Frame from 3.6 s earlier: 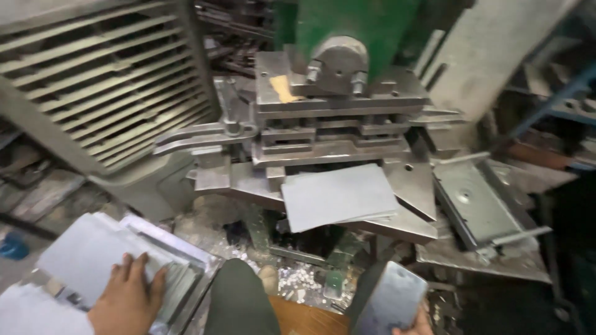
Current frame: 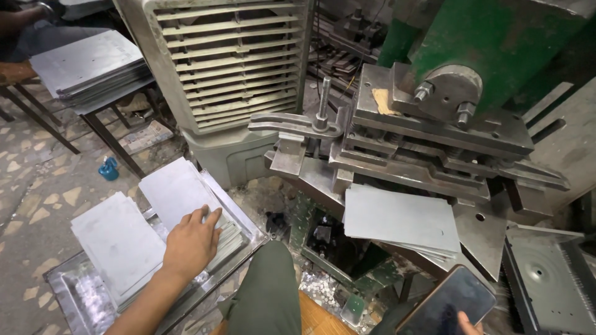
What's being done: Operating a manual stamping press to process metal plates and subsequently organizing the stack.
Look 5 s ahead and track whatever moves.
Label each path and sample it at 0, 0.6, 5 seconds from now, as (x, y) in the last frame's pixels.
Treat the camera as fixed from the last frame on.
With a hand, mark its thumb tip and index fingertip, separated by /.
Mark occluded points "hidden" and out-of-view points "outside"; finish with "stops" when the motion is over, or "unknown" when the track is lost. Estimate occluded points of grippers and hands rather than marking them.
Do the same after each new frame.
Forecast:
dark smartphone with orange-edged case: (449, 307) (455, 304) (495, 222)
left hand: (217, 231)/(217, 211) (217, 229)/(217, 209) (201, 239)/(182, 216)
right hand: (294, 319)/(295, 319) (283, 266)/(280, 269) (462, 312)/(459, 307)

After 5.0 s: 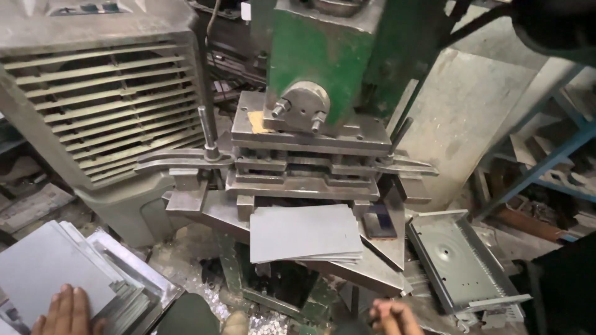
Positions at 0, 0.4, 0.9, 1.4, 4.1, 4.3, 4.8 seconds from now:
left hand: (105, 311)/(77, 291) (73, 291)/(63, 271) unknown
right hand: (384, 313)/(382, 308) (393, 235)/(394, 226) (397, 232)/(395, 231) (407, 219)/(393, 227) (415, 222)/(401, 230) (414, 222)/(403, 233) (408, 227)/(408, 233)

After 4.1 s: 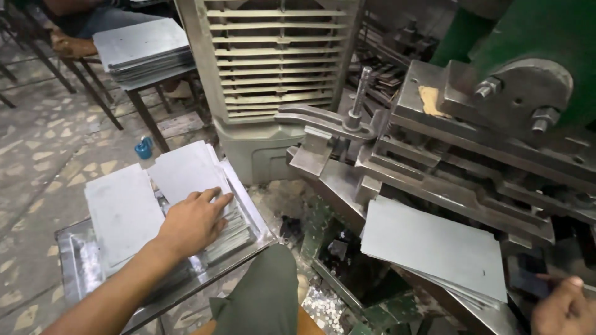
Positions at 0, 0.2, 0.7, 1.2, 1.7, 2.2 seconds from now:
right hand: (577, 284)/(543, 284) (576, 284)/(546, 289) (571, 287)/(559, 292) (577, 289)/(556, 298) (574, 284)/(543, 285) (576, 287)/(555, 279)

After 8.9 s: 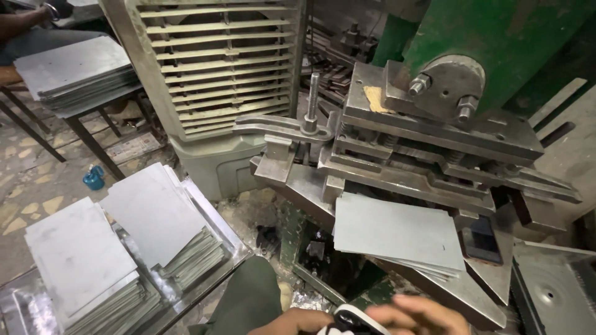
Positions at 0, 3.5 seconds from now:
left hand: outside/(339, 330) (193, 271)/(175, 226)

